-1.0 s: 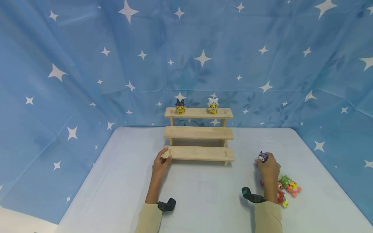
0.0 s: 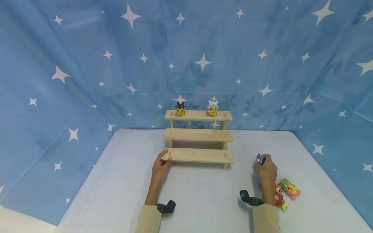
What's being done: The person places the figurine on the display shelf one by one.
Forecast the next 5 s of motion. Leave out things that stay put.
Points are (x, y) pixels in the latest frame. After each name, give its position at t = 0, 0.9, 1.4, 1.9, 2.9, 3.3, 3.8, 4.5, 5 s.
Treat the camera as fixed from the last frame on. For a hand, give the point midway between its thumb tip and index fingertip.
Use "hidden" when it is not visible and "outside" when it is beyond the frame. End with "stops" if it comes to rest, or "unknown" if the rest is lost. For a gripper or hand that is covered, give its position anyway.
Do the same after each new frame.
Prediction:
purple and black Kuromi figurine: (261, 159) (256, 152) (254, 148) (246, 141) (202, 130) (192, 131) (185, 130) (182, 129) (181, 129)
right hand: (264, 160) (261, 153) (260, 147) (248, 142) (204, 132) (195, 132) (188, 131) (186, 131) (184, 134)

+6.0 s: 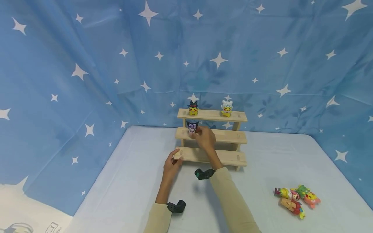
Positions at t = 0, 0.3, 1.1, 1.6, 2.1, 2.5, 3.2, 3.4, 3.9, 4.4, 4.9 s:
right hand: (195, 133) (195, 134) (195, 133) (196, 133) (208, 137) (226, 145) (268, 162) (285, 169) (287, 184) (281, 192) (280, 189)

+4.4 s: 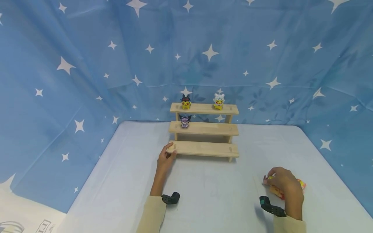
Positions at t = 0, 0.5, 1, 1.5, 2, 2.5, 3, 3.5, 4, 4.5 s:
pink bear figurine: (272, 179) (272, 176) (271, 172) (268, 161) (264, 156) (260, 151) (260, 147) (257, 144) (252, 142) (251, 138)
right hand: (270, 181) (270, 179) (269, 175) (266, 161) (265, 151) (267, 146) (263, 145) (259, 146) (256, 143) (250, 142)

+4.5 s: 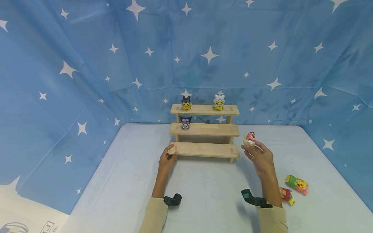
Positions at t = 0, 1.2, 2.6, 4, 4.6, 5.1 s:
pink bear figurine: (249, 139) (223, 123) (220, 122) stops
right hand: (251, 143) (225, 125) (222, 125) (221, 129) (223, 129) (231, 137)

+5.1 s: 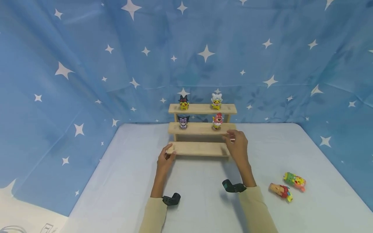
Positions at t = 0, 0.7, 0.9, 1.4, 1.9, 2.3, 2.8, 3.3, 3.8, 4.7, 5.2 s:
green alien figurine in red outfit: (282, 192) (279, 190) (278, 189) (276, 188) (279, 186) (273, 178) (268, 175) (268, 172) (268, 169) (264, 165) (262, 162)
right hand: (229, 135) (260, 176) (264, 184) (278, 190) (281, 190) (274, 179) (268, 175) (268, 169) (266, 165) (268, 162) (262, 157)

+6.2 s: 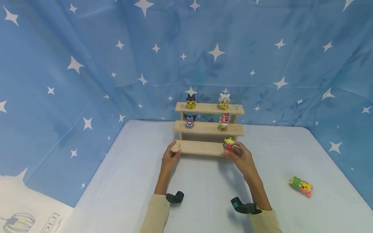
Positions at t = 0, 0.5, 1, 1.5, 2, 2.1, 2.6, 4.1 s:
green alien figurine in red outfit: (229, 146) (207, 142) (195, 140) (190, 142) stops
right hand: (230, 146) (208, 142) (196, 141) (191, 141) (190, 142) (190, 142) (192, 144) (193, 144)

